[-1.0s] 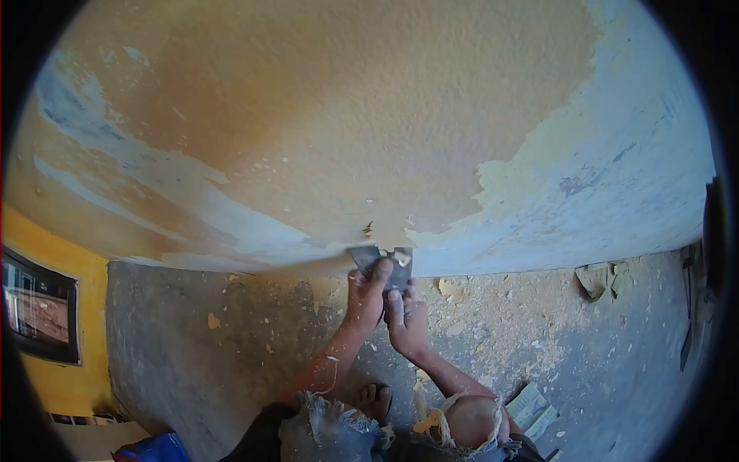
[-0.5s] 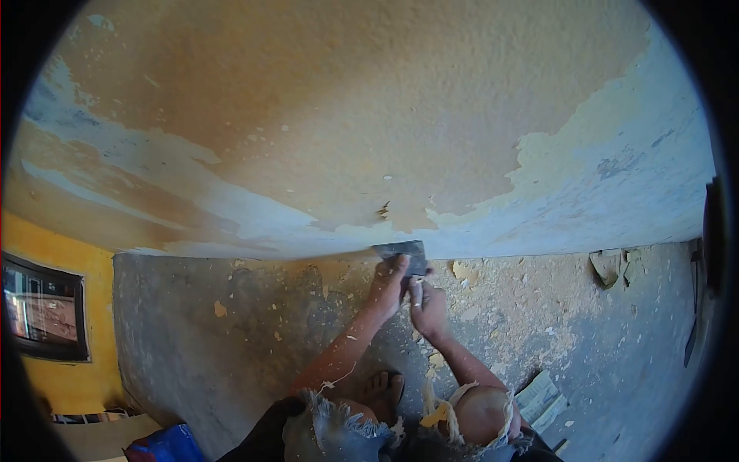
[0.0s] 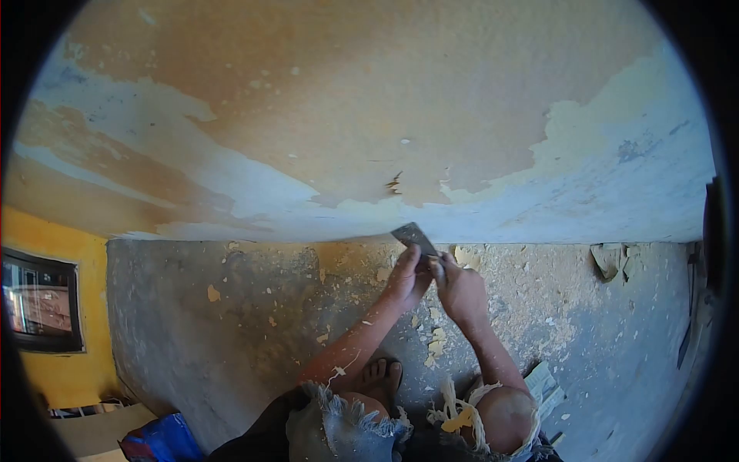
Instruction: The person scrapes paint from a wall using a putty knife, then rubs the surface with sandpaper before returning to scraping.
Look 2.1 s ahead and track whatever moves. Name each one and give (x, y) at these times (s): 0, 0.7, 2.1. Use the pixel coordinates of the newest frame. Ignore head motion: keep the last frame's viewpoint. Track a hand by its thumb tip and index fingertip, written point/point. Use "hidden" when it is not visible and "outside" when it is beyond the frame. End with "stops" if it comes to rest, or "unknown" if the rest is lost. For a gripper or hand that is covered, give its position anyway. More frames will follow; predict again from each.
metal putty knife: (421, 246) (395, 232) (426, 225)
left hand: (410, 245)/(430, 249) (383, 237)/(403, 239) (414, 224)/(420, 217)
right hand: (436, 264)/(443, 262) (413, 257)/(417, 260) (428, 249)/(416, 269)

